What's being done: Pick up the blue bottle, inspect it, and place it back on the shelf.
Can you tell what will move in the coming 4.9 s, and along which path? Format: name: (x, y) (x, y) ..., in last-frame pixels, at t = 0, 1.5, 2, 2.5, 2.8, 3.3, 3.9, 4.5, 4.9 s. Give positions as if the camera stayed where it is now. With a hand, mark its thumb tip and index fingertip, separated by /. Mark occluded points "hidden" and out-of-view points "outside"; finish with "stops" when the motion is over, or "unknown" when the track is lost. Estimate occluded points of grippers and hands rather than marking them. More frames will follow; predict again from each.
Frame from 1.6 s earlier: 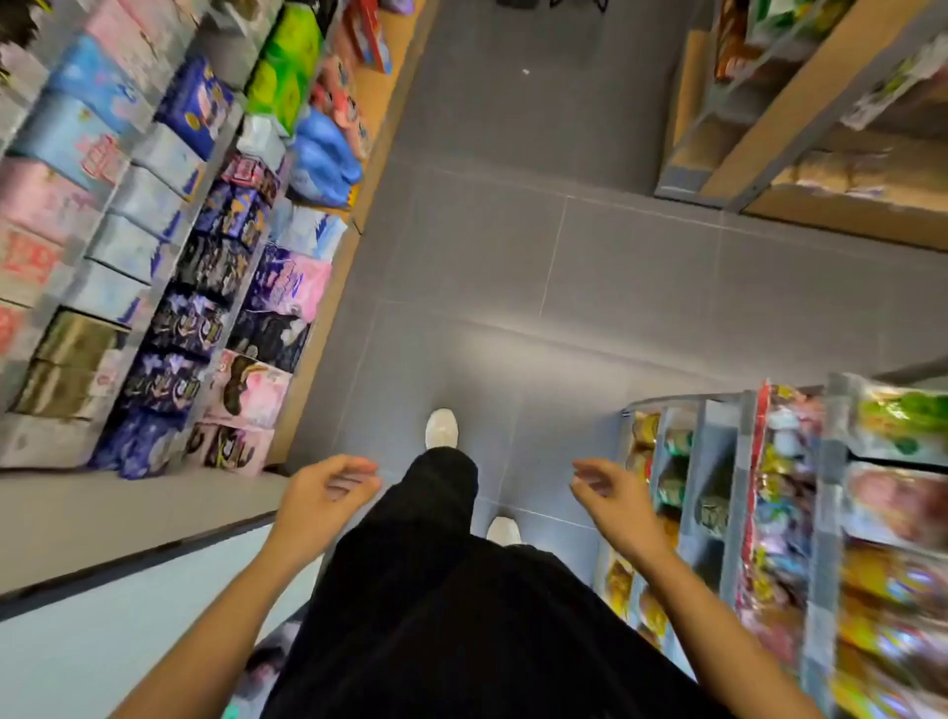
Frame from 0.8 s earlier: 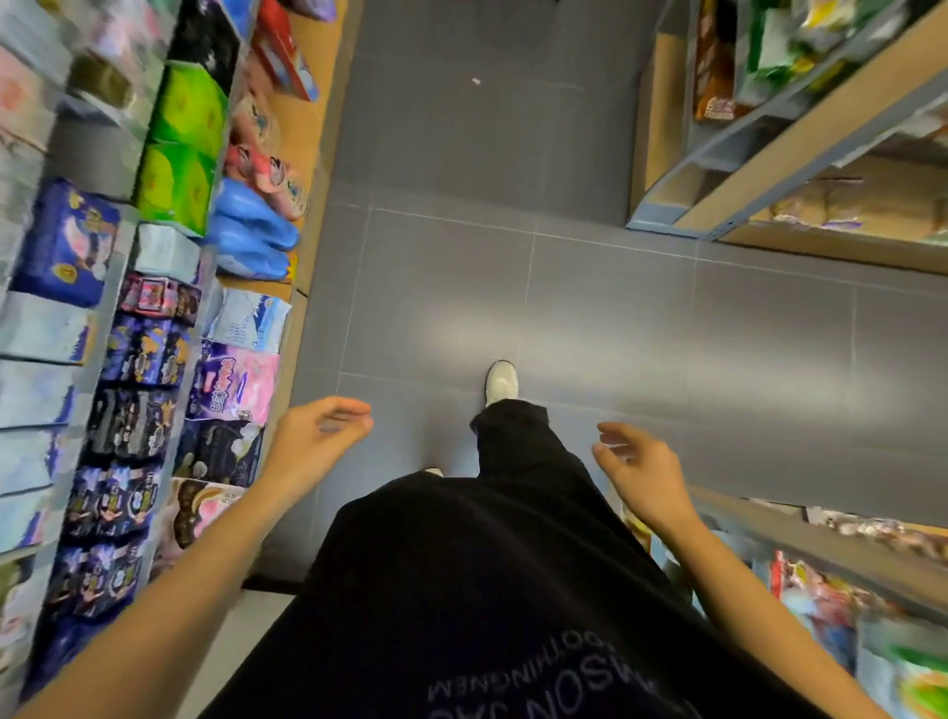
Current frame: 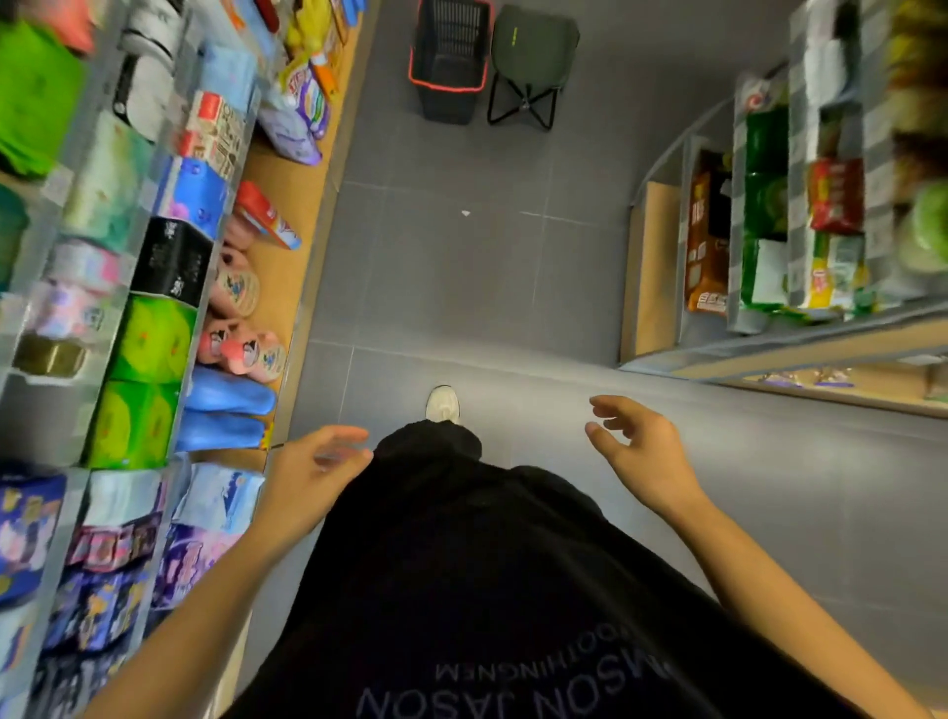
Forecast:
left hand: (366, 458)/(370, 442) outside outside outside outside outside outside outside outside
right hand: (589, 426)/(590, 403) outside outside outside outside outside outside outside outside

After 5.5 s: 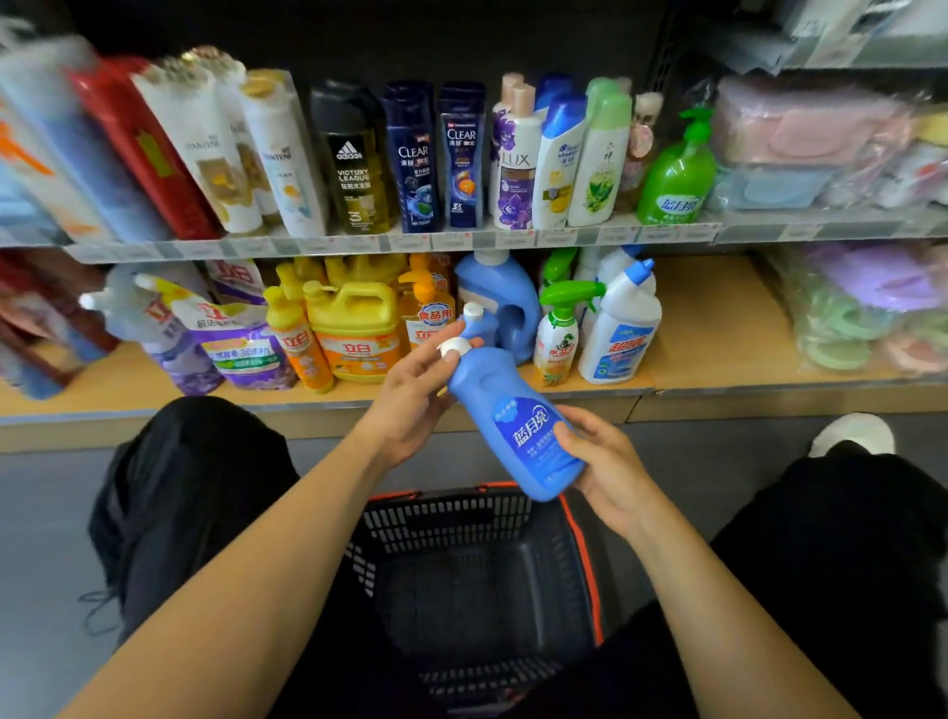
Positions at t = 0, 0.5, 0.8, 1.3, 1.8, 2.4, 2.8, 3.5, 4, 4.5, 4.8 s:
small blue detergent bottle with white cap: (512, 420) (516, 436) (506, 446) (485, 401) (492, 389) (478, 351) (476, 366) (467, 350) (461, 346) (480, 341) (494, 340)
left hand: (457, 350)/(465, 322) (453, 382)/(450, 352) (450, 375)/(453, 357) (438, 383)/(397, 345) (484, 431)/(490, 366) (487, 383)/(472, 318) (494, 393)/(481, 349) (460, 351)/(464, 337) (459, 334)/(444, 325) (460, 351)/(439, 295) (471, 363)/(469, 309)
right hand: (555, 430)/(546, 413) (559, 440)/(555, 416) (550, 446)/(540, 429) (541, 420)/(526, 387) (496, 413)/(506, 351) (520, 319)/(504, 287) (512, 359)/(490, 324) (480, 421)/(482, 379) (475, 402)/(499, 345) (497, 365)/(493, 340) (510, 356)/(498, 338)

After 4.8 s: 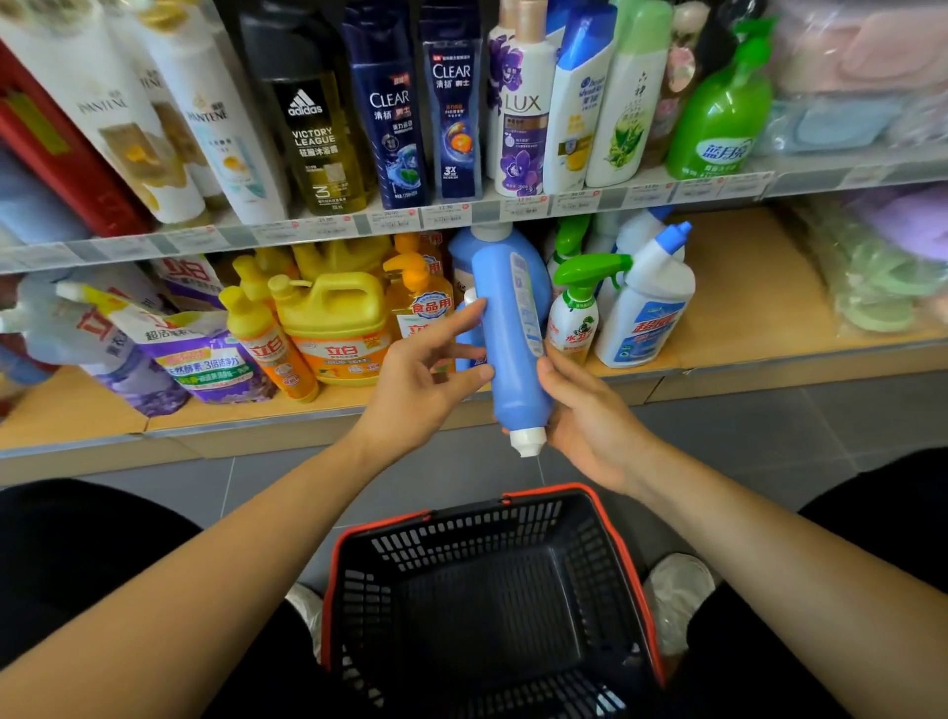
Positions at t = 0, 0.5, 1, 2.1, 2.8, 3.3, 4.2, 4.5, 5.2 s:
small blue detergent bottle with white cap: (512, 341) (496, 392) (512, 395) (540, 432) (547, 429) stops
small blue detergent bottle with white cap: (470, 329) (470, 329) (470, 329) (479, 346) (501, 393) (504, 405) (518, 401) (514, 410) (514, 392)
left hand: (486, 372)/(478, 305) (468, 402)/(475, 338) (483, 414)/(489, 393) (472, 334)/(468, 309) (464, 353)/(467, 329) (476, 350)/(487, 329) (456, 320)/(472, 295) (451, 314)/(470, 300) (477, 363)/(488, 344)
right hand: (534, 361)/(514, 335) (534, 363)/(503, 358) (523, 393)/(520, 357) (535, 442)/(549, 412) (483, 405)/(493, 348) (485, 401)/(495, 350) (511, 380)/(506, 330) (514, 379)/(500, 334) (511, 375)/(521, 324)

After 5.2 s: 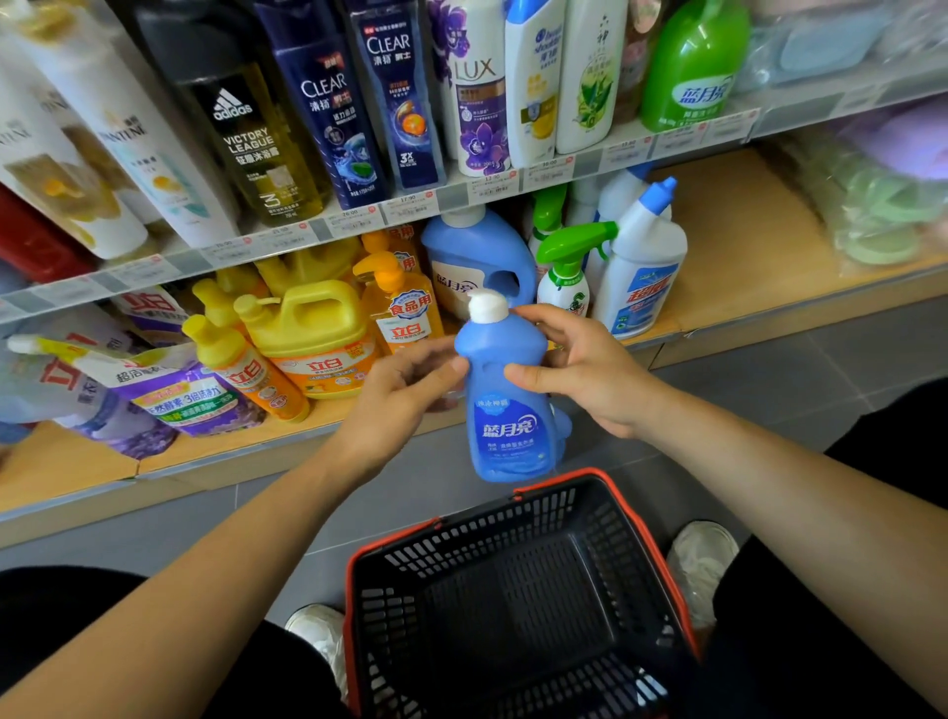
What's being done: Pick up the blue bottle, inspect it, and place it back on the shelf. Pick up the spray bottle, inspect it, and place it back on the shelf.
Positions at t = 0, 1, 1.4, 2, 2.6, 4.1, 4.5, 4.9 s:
small blue detergent bottle with white cap: (507, 393) (484, 360) (488, 395) (491, 383) (490, 380) (454, 402) (469, 437) (471, 440)
white and orange spray bottle with green trigger: (564, 286) (564, 286) (564, 286) (564, 286) (564, 286) (554, 303) (561, 301) (566, 300)
left hand: (464, 365)/(473, 342) (477, 373)/(458, 314) (480, 360)/(486, 342) (484, 386)/(495, 349) (476, 363)/(440, 353) (455, 397)/(433, 360) (478, 440)/(465, 403) (476, 448)/(465, 413)
right hand: (501, 374)/(506, 316) (504, 400)/(493, 310) (497, 424)/(486, 357) (496, 407)/(489, 332) (503, 412)/(497, 344) (554, 281)/(548, 243) (573, 275)/(564, 224) (562, 267)/(562, 225)

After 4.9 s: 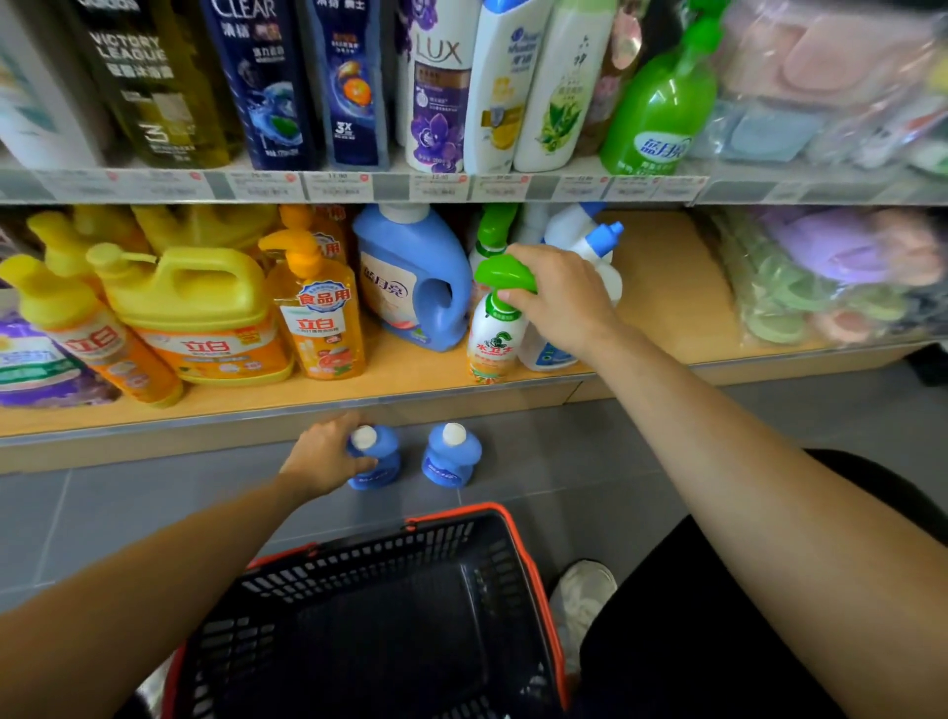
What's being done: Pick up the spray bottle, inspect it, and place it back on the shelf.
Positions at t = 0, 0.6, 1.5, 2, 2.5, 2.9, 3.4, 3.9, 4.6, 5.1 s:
small blue detergent bottle with white cap: (372, 455) hidden hidden hidden hidden hidden hidden (349, 520) stops
white and orange spray bottle with green trigger: (498, 326) (423, 407) (425, 423) (447, 417) (445, 412) (463, 429) (445, 405) (470, 407) (437, 424) (444, 440)
left hand: (376, 464)/(372, 423) (444, 441)/(432, 372) (456, 446)/(431, 394) (433, 444)/(458, 428) (472, 450)/(431, 396) (475, 444)/(472, 420) (470, 434)/(450, 393) (423, 390)/(438, 380) (353, 292)/(370, 295) (363, 329)/(367, 286)
right hand: (499, 289)/(506, 245) (476, 293)/(490, 256) (455, 330)/(440, 318) (480, 305)/(456, 294) (456, 322)/(466, 350) (470, 308)/(439, 310) (459, 311)/(449, 307) (462, 326)/(465, 305) (433, 368)/(427, 328) (445, 355)/(423, 325)

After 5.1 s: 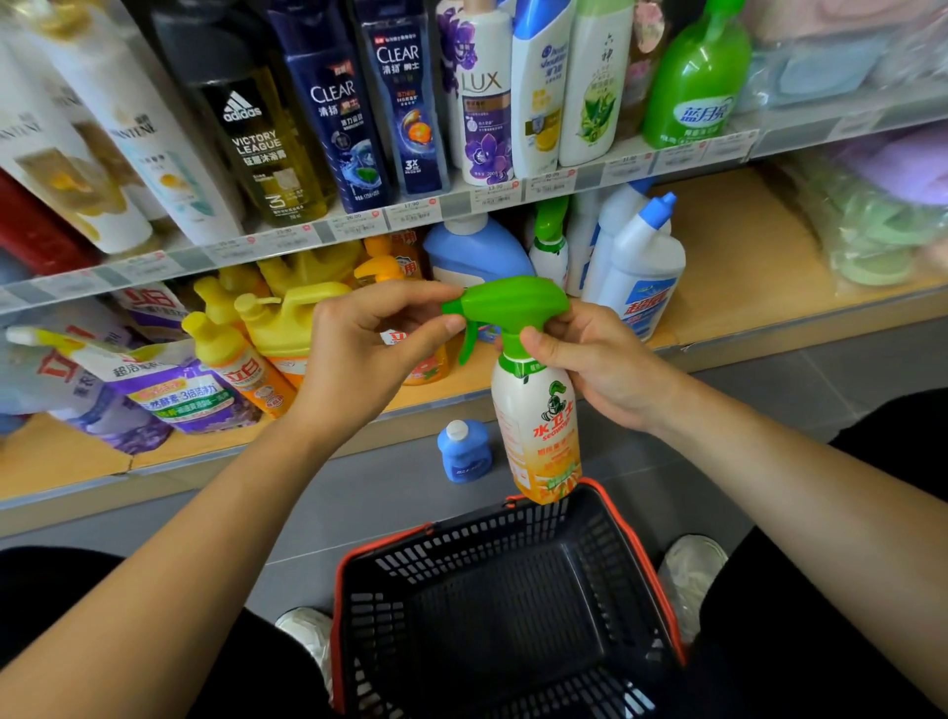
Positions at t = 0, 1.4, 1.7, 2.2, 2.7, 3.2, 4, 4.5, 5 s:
white and orange spray bottle with green trigger: (533, 400) (535, 388) (529, 388) (473, 338) (463, 330) (482, 385) (500, 390) (469, 374) (445, 353)
left hand: (454, 321)/(452, 286) (543, 408)/(538, 363) (533, 402)/(532, 363) (466, 344)/(475, 336) (452, 380)/(452, 377) (486, 426)/(479, 345) (516, 431)/(492, 350) (489, 399)/(457, 333) (441, 345)/(426, 324)
right hand: (523, 334)/(499, 314) (522, 306)/(527, 322) (535, 306)/(522, 309) (505, 441)/(488, 402) (520, 375)/(534, 305) (497, 399)/(490, 312) (497, 364)/(505, 330) (518, 351)/(501, 321) (508, 444)/(496, 396)

